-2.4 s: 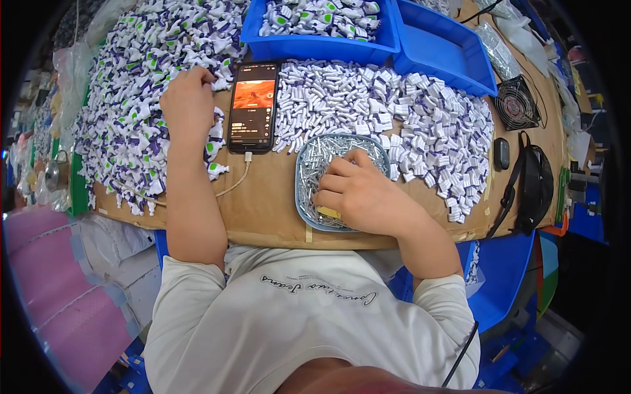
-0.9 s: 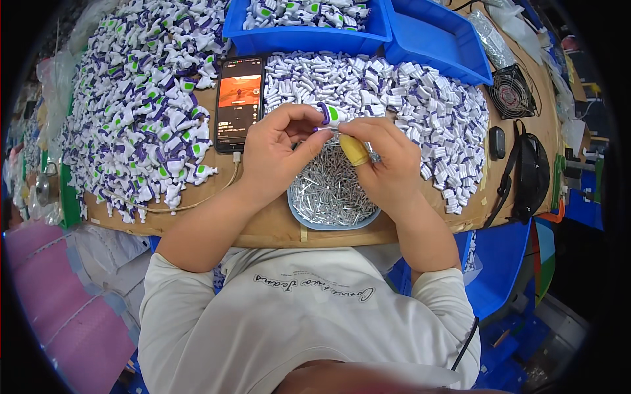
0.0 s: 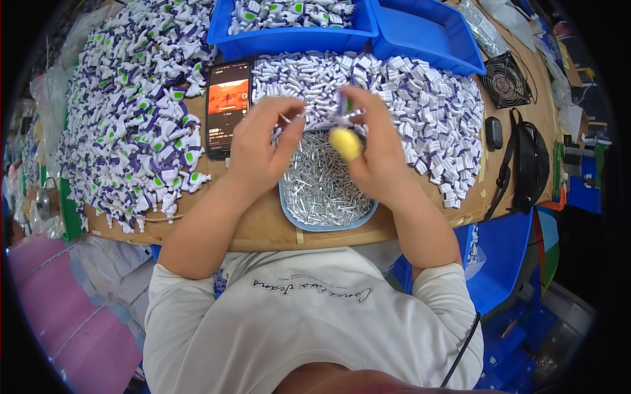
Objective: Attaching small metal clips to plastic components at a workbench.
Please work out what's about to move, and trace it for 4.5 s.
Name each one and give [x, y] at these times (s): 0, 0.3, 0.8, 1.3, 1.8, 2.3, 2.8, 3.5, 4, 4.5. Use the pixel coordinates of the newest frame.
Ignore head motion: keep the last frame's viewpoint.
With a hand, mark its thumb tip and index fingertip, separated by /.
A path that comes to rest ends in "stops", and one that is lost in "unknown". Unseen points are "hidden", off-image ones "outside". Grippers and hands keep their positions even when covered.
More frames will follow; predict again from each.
white and purple toy body with green patch: [343, 103] [377, 87] [380, 84] [362, 115] [327, 124] [321, 138] [325, 138] [331, 134] [328, 143] [328, 143]
small white ribbed plastic piece: hidden hidden hidden [317, 115] [312, 123] [310, 122] [317, 129] [337, 119] hidden hidden
left hand: [303, 124]/[301, 109] [290, 115]/[288, 99] [309, 131]/[306, 124] [302, 118]/[307, 112] [305, 129]/[305, 119] [299, 133]/[299, 120] [311, 141]/[309, 130] [302, 130]/[302, 110] [302, 133]/[302, 112] [303, 134]/[303, 115]
right hand: [341, 135]/[341, 92] [372, 115]/[380, 76] [376, 112]/[382, 73] [346, 143]/[368, 97] [330, 157]/[326, 108] [323, 156]/[311, 126] [329, 156]/[322, 127] [336, 141]/[332, 115] [331, 151]/[329, 133] [332, 150]/[331, 139]

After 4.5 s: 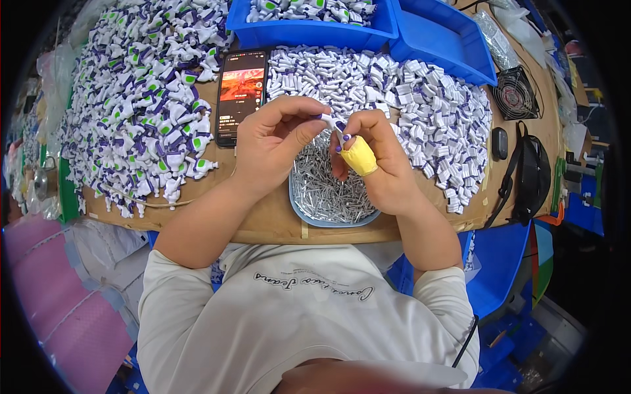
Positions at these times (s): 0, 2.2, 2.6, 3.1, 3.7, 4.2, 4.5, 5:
white and purple toy body with green patch: [344, 139] [356, 171] [346, 158] [340, 159] [344, 152] [346, 162] [349, 162] hidden
small white ribbed piece with purple tip: [327, 120] [344, 170] [332, 158] [327, 157] [326, 156] [336, 161] [338, 160] hidden
left hand: [319, 128]/[321, 109] [335, 151]/[334, 175] [332, 148]/[321, 162] [326, 165]/[326, 147] [325, 161]/[330, 151] [335, 146]/[341, 153] [335, 147]/[337, 155] [207, 86]/[204, 66]
right hand: [347, 146]/[347, 135] [325, 211]/[336, 147] [328, 174]/[336, 141] [340, 167]/[341, 146] [340, 168]/[340, 144] [344, 169]/[341, 143] [334, 171]/[337, 143] [405, 153]/[399, 74]

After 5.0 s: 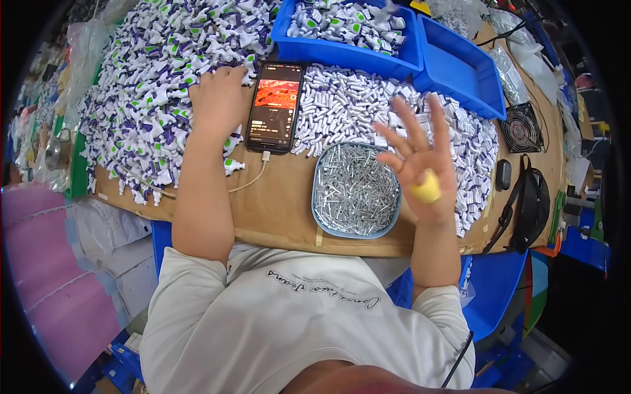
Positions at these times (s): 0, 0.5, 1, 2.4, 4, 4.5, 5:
white and purple toy body with green patch: hidden hidden [350, 141] [405, 126] [391, 154] [371, 149] [374, 148]
left hand: [241, 89]/[241, 69] [239, 74]/[241, 65] [350, 148]/[345, 127] [339, 136]/[339, 119] [354, 144]/[357, 134] [352, 149]/[355, 136] [354, 157]/[360, 136]
right hand: [425, 173]/[423, 105] [351, 208]/[333, 201] [353, 205]/[342, 197] [391, 147]/[405, 112] [380, 178]/[388, 129] [370, 163]/[366, 132] [371, 160]/[371, 133]

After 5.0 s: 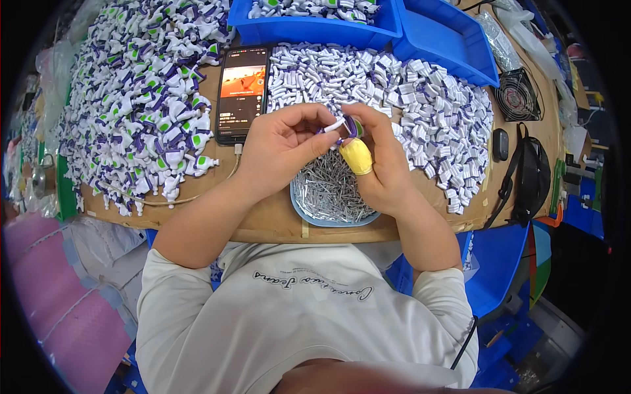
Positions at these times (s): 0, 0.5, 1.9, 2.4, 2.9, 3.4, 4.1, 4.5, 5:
white and purple toy body with green patch: [352, 127] [350, 130] [346, 142] [349, 138] [348, 143] [349, 145] [353, 149] [347, 172] [355, 178]
small white ribbed plastic piece: [334, 125] [336, 125] [351, 120] hidden hidden hidden hidden hidden hidden
small white ribbed piece with purple tip: hidden hidden [332, 124] [338, 133] [333, 134] [335, 141] [336, 148] [334, 172] [342, 179]
left hand: [330, 140]/[334, 116] [331, 141]/[337, 120] [321, 133]/[322, 115] [320, 143]/[325, 141] [320, 138]/[321, 111] [328, 134]/[330, 133] [331, 143]/[335, 147] [332, 158]/[325, 182] [339, 166]/[340, 174]
right hand: [350, 141]/[347, 111] [347, 144]/[343, 117] [350, 147]/[347, 133] [351, 149]/[345, 129] [347, 150]/[336, 119] [336, 161]/[332, 125] [332, 177]/[343, 132] [337, 191]/[341, 160] [329, 211]/[339, 159]

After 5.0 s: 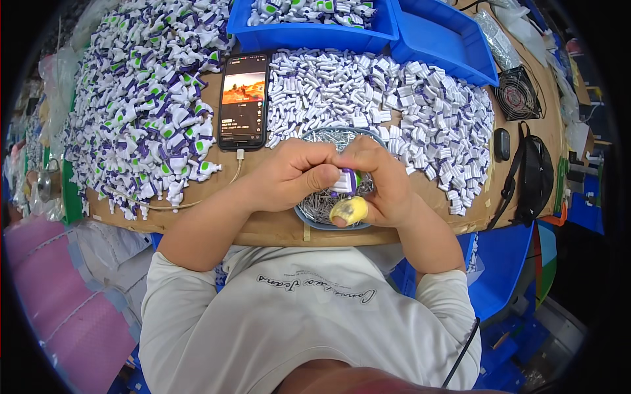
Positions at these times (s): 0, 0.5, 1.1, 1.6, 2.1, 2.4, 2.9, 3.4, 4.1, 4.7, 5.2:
white and purple toy body with green patch: [353, 181] [354, 163] [346, 168] [343, 158] [349, 164] [349, 164] [372, 89] hidden hidden hidden hidden
white and purple toy body with green patch: hidden hidden hidden hidden hidden hidden hidden hidden hidden [308, 114] [333, 124]
small white ribbed piece with purple tip: [341, 182] [342, 164] [330, 162] [333, 158] [340, 162] [340, 162] hidden hidden hidden hidden hidden
left hand: [337, 169]/[339, 177] [339, 158]/[330, 166] [334, 171]/[331, 156] [330, 154]/[329, 151] [336, 150]/[341, 159] [338, 150]/[337, 160] [251, 76]/[250, 71] [214, 76]/[211, 65] [214, 76]/[212, 62] [315, 128]/[310, 102] [326, 141]/[328, 122]
right hand: [329, 213]/[337, 162] [328, 185]/[340, 149] [347, 177]/[346, 156] [329, 175]/[333, 151] [326, 175]/[338, 145] [328, 174]/[337, 146] [407, 146]/[384, 84] [345, 204]/[318, 194] [346, 194]/[318, 190] [344, 174]/[345, 163] [354, 170]/[340, 156]

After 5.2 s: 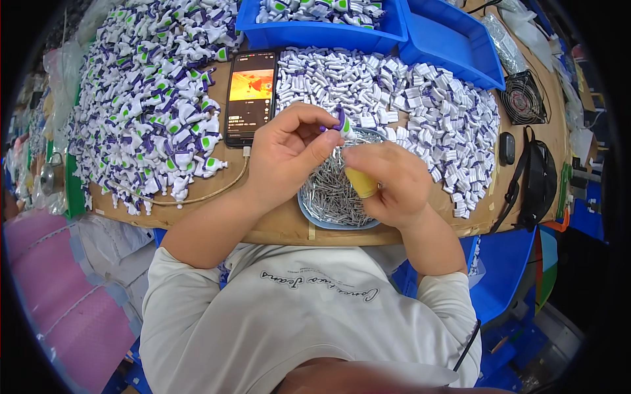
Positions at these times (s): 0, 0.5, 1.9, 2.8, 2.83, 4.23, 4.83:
white and purple toy body with green patch: [341, 123] [350, 135] [409, 92] [362, 135] stops
left hand: [333, 140]/[336, 121] [339, 155]/[340, 139] [329, 109]/[328, 102] [331, 138]/[331, 125] [331, 139]/[330, 124] [336, 149]/[339, 134] [336, 146]/[336, 132]
right hand: [361, 171]/[348, 156] [357, 161]/[361, 152] [400, 120]/[401, 113] [358, 162]/[350, 117] [358, 162]/[350, 117] [361, 162]/[354, 119] [361, 163]/[353, 122]

